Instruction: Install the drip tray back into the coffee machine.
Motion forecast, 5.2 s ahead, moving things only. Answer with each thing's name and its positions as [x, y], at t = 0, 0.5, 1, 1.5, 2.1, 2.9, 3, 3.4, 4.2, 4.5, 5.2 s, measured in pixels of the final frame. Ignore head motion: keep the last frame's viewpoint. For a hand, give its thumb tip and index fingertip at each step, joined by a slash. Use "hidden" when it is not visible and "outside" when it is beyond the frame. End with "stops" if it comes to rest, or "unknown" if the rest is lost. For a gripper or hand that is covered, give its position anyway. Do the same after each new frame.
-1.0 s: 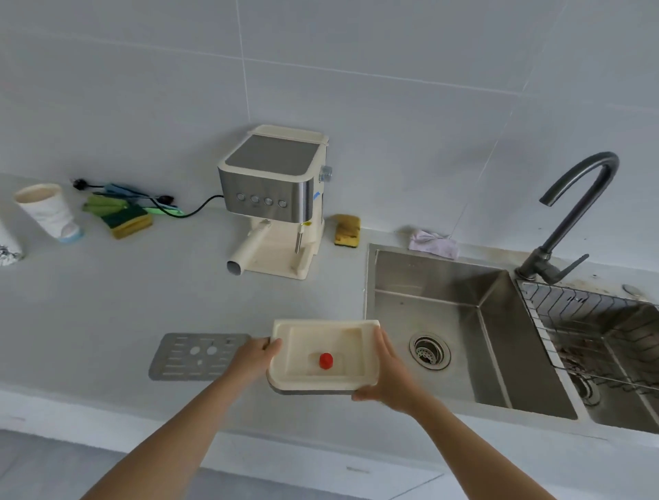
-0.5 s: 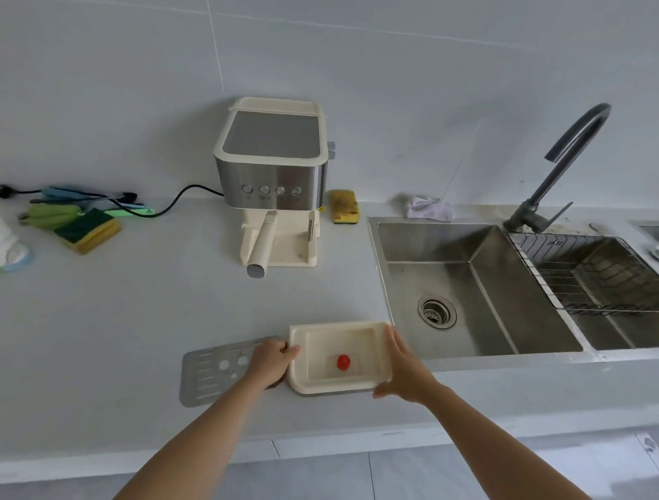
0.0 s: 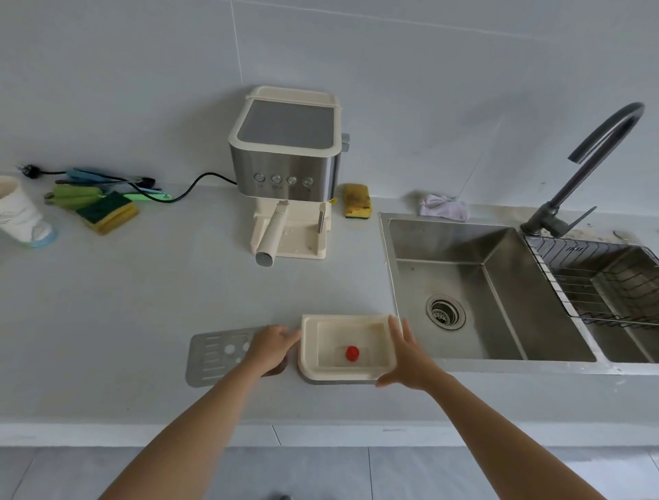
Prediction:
cream plastic drip tray with red float: [348, 348] [350, 348] [350, 348] [350, 348] [350, 348] [350, 348] [350, 348] [350, 348] [353, 348] [354, 347] [345, 333]
slotted metal drip grate: [231, 356] [240, 353] [242, 354] [231, 359] [229, 345] [337, 345] [344, 345] [348, 345] [349, 346] [350, 345] [341, 329]
left hand: [297, 331]/[282, 345] [200, 348]/[202, 347] [194, 360]/[199, 355] [178, 353]/[178, 356] [175, 344]/[172, 345] [295, 338]/[286, 338] [305, 336]/[294, 337] [315, 332]/[305, 337] [320, 339]/[299, 328] [338, 377]/[317, 331] [323, 367]/[294, 304]
right hand: [371, 382]/[390, 310] [262, 343]/[288, 314] [243, 346]/[269, 338] [244, 352]/[279, 342] [248, 345]/[273, 328] [366, 344]/[382, 324] [373, 344]/[388, 325] [378, 344]/[393, 327] [376, 345]/[394, 322] [372, 378]/[390, 318] [368, 365]/[385, 302]

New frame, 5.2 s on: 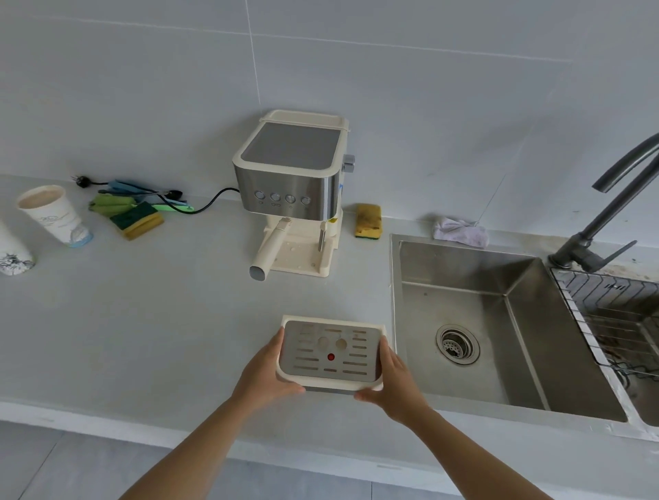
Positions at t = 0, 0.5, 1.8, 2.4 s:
cream plastic drip tray with red float: [331, 355] [284, 288] [294, 259] [291, 248]
slotted metal drip grate: [331, 350] [285, 286] [294, 256] [291, 245]
left hand: [304, 388]/[284, 319] [260, 316]/[243, 263] [273, 273]/[265, 243] [257, 255]/[244, 229]
right hand: [352, 392]/[377, 326] [302, 317]/[324, 267] [307, 280]/[323, 256] [306, 273]/[336, 239]

